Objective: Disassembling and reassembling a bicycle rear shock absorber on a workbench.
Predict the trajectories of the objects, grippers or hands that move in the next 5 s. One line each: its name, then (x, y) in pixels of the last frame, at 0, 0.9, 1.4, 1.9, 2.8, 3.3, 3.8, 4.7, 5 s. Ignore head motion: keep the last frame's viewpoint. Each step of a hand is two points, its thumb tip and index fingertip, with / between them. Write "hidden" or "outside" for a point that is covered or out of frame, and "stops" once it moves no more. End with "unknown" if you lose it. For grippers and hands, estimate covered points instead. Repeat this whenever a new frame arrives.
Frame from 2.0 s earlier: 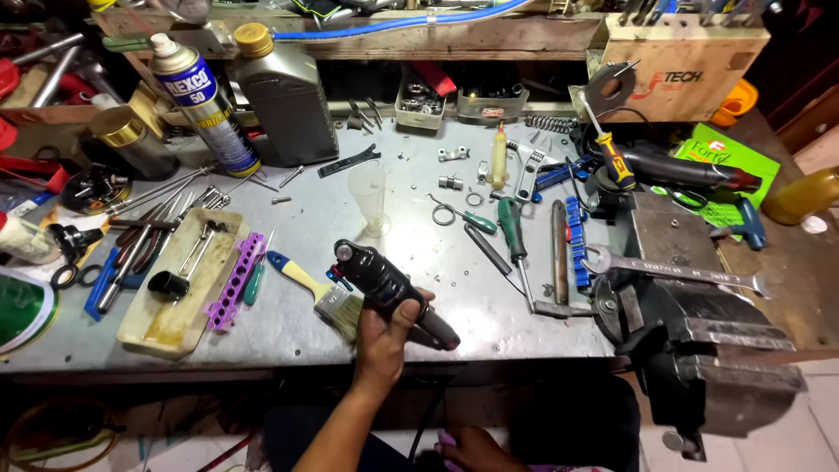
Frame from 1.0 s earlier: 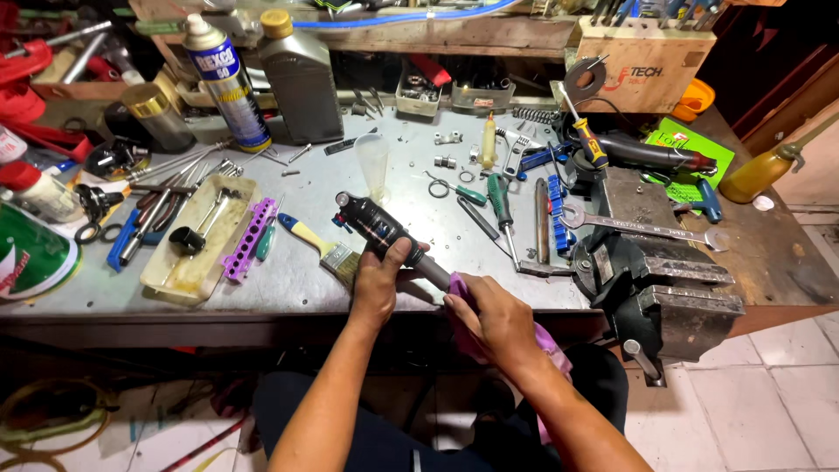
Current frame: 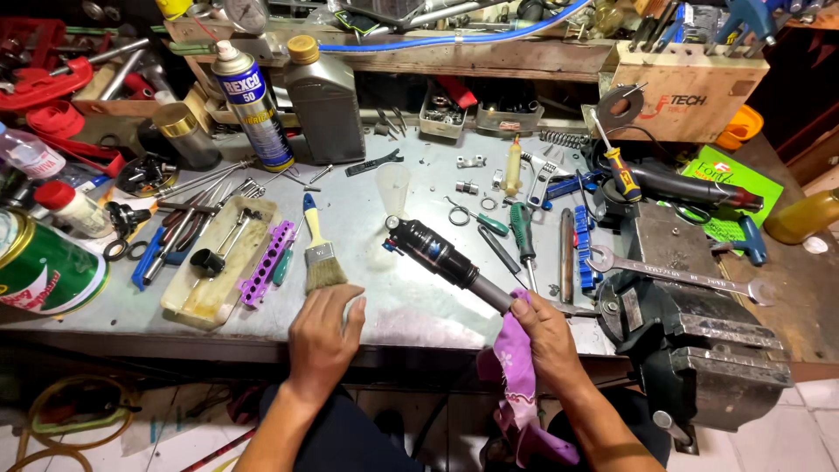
black bicycle rear shock absorber: (450, 264) (409, 311) (402, 302) (397, 290) (379, 272) (386, 276) stops
purple cleaning cloth: (516, 374) (486, 363) (512, 399) (530, 455) (515, 449) stops
left hand: (370, 301)/(369, 291) (440, 310)/(454, 300) (430, 311)/(426, 300) (434, 307)/(434, 291) (423, 293)/(414, 276) (472, 295)/(464, 280) (468, 290)/(459, 272) stops
right hand: (519, 297)/(513, 316) (476, 326)/(495, 341) (536, 353)/(524, 344) (565, 465)/(574, 450) (484, 269)/(483, 263) (478, 275)/(478, 270) (486, 288)/(481, 279) (481, 286)/(478, 273) (481, 285)/(479, 271)

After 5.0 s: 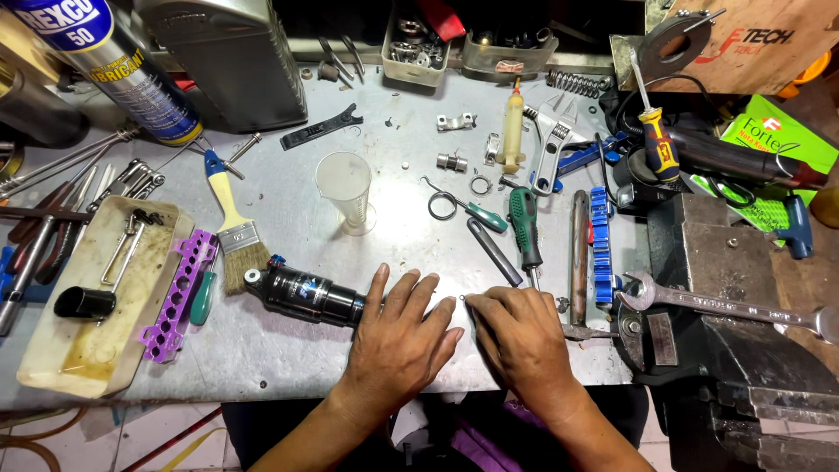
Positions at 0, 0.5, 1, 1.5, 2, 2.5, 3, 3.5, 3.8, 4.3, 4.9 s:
black bicycle rear shock absorber: (349, 307) (349, 307) (349, 307) (349, 307) (349, 307) (349, 307) (349, 307) (349, 307) (349, 307) (344, 325) outside
purple cleaning cloth: (496, 443) (496, 443) (496, 443) (496, 443) (496, 443) (533, 448) outside (494, 456) (494, 455) (488, 448) outside
left hand: (460, 331)/(451, 301) (462, 332)/(451, 301) (465, 333)/(450, 299) (465, 331)/(449, 301) (445, 329)/(446, 313) (407, 460)/(408, 439) (461, 450)/(459, 452) (453, 465)/(451, 432) (433, 398)/(434, 376) (406, 345)/(397, 340) outside
right hand: (474, 314)/(470, 296) (472, 315)/(467, 296) (474, 315)/(470, 295) (474, 313)/(470, 295) (497, 313)/(487, 297) (486, 449)/(487, 428) (460, 455)/(478, 468) (468, 416)/(457, 417) (458, 434)/(454, 437) (472, 430)/(481, 436) outside

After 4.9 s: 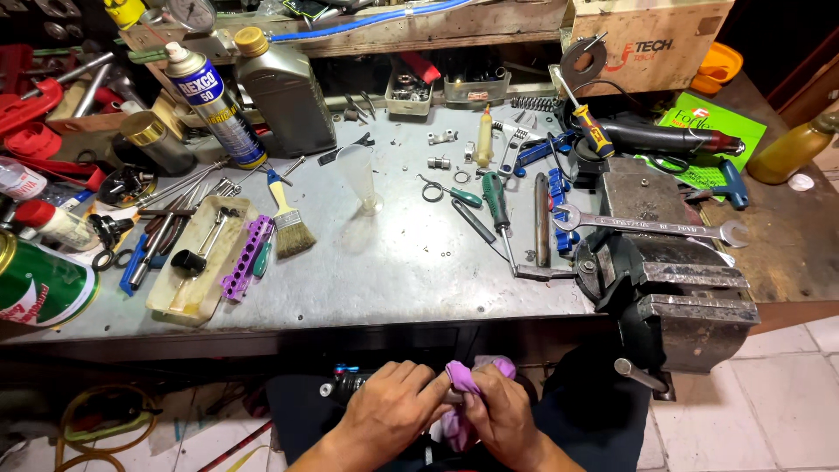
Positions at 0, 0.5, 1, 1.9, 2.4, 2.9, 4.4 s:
black bicycle rear shock absorber: (397, 391) (399, 371) (417, 342) (416, 339) (412, 355) (401, 370) (405, 391)
purple cleaning cloth: (469, 397) (458, 432) (451, 420) (419, 350) (432, 364) (443, 393) (441, 387)
left hand: (460, 405)/(450, 376) (442, 385)/(447, 384) (383, 377)/(386, 352) (388, 357)/(400, 338) (397, 351)/(398, 326) (397, 365)/(408, 348) (424, 403)/(397, 360)
right hand: (470, 399)/(458, 379) (467, 381)/(460, 385) (478, 389)/(474, 371) (403, 384)/(409, 379) (434, 373)/(442, 356) (452, 358)/(447, 368) (467, 351)/(455, 355)

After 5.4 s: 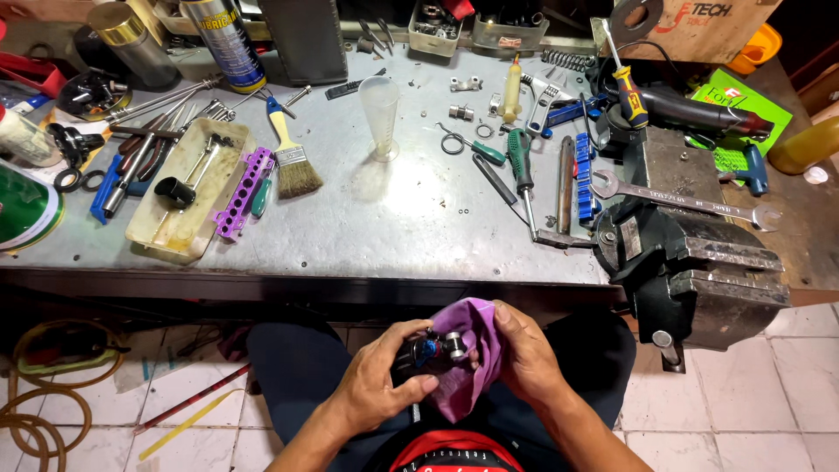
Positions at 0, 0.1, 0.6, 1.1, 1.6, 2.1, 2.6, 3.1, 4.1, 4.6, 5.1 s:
black bicycle rear shock absorber: (413, 357) (415, 364) (417, 380) (398, 355) (395, 351) (396, 354) (422, 373) (429, 361) (367, 221) (368, 225) (386, 247)
purple cleaning cloth: (467, 354) (461, 345) (461, 365) (488, 336) (466, 342) (464, 337) (466, 355) (467, 357) (520, 376) (520, 376) (515, 368)
left hand: (432, 376)/(434, 324) (436, 387)/(424, 343) (431, 388)/(451, 362) (442, 369)/(417, 329) (439, 368)/(421, 328) (444, 371)/(426, 331) (428, 349)/(442, 349) (434, 362)/(432, 348) (404, 243)/(398, 198) (407, 233)/(390, 191) (418, 260)/(394, 212)
right hand: (495, 309)/(467, 314) (494, 316)/(468, 325) (472, 352)/(461, 356) (510, 308)/(507, 304) (474, 326)/(472, 329) (465, 336)/(467, 338) (462, 329)/(460, 330) (465, 346)/(467, 345) unknown

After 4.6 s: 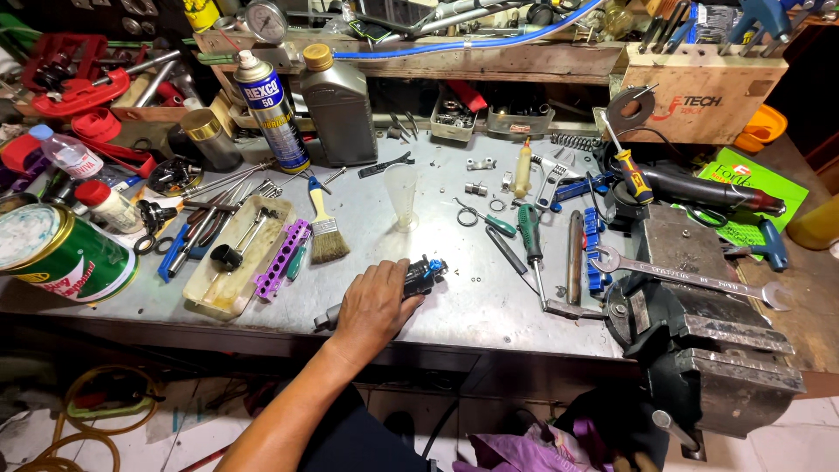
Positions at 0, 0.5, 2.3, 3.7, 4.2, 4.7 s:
black bicycle rear shock absorber: (384, 294) (398, 317) (407, 309) (406, 290) (407, 282) (408, 283)
purple cleaning cloth: (527, 451) (525, 445) (532, 471) stops
left hand: (420, 302)/(406, 264) (425, 330)/(406, 284) (404, 285)/(414, 273) (369, 295)/(371, 286) (453, 315)/(449, 286) (452, 319)/(447, 286)

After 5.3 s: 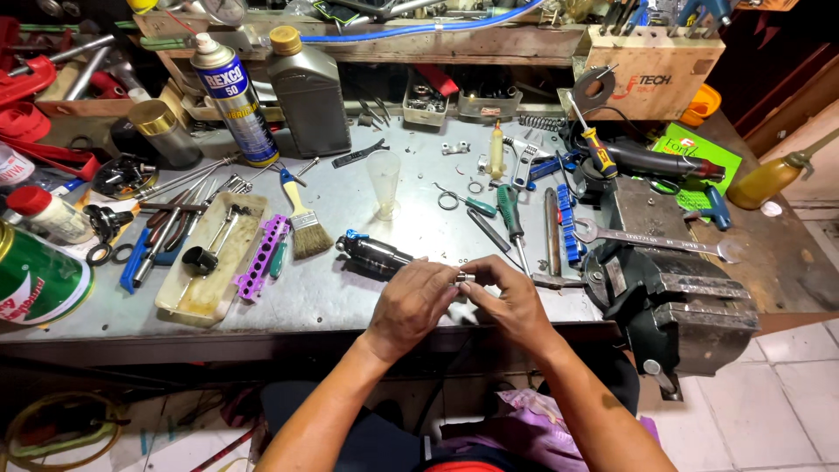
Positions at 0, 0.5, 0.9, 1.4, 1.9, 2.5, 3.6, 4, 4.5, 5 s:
black bicycle rear shock absorber: (400, 266) (400, 266) (400, 266) (400, 266) (403, 269) (421, 278) (425, 285) (425, 290) stops
metal mounting pin with spacer: (461, 278) (444, 294) (451, 307) (487, 323) (489, 290) (486, 274) (487, 282) stops
small metal spacer ring: (471, 278) (502, 280) (492, 280) (488, 282) hidden hidden hidden hidden hidden hidden
left hand: (460, 289)/(457, 265) (447, 300)/(444, 290) (453, 316)/(448, 306) (482, 330)/(482, 310) (454, 279)/(451, 255) (475, 278)/(470, 253) (501, 311)/(482, 257) (499, 313)/(482, 263) stops
right hand: (462, 285)/(461, 267) (491, 287)/(490, 274) (486, 287)/(487, 273) (489, 326)/(484, 320) (498, 302)/(497, 287) (488, 285)/(493, 282) (493, 291)/(498, 284) stops

